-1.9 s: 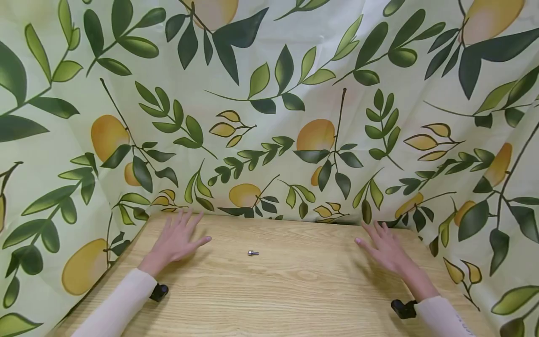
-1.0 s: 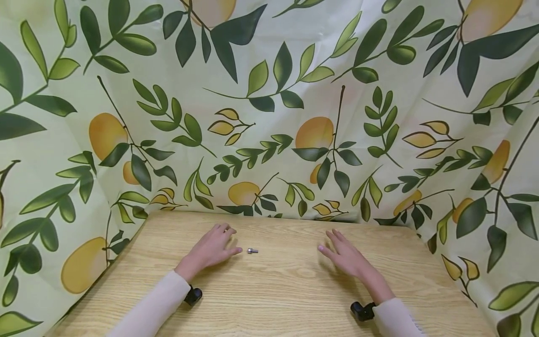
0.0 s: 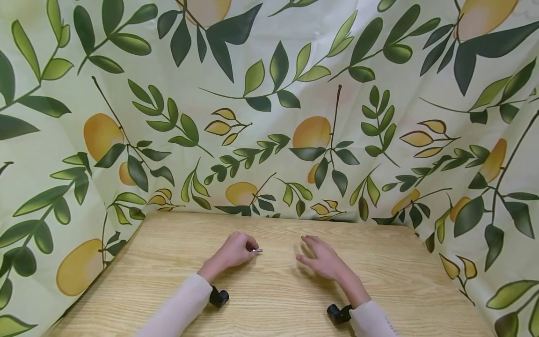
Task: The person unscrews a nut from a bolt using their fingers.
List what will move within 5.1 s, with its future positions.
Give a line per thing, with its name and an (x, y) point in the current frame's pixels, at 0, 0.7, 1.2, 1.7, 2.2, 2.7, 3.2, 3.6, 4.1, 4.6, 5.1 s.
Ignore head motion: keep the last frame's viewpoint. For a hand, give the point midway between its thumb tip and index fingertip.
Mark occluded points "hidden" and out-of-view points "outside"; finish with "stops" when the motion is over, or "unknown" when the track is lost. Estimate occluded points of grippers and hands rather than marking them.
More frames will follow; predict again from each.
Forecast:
silver metal bolt: (257, 251) (275, 242) stops
small silver nut: (258, 248) (274, 242) stops
left hand: (259, 255) (275, 246) (278, 243) (279, 245) stops
right hand: (303, 247) (282, 237) (277, 243) (278, 246) stops

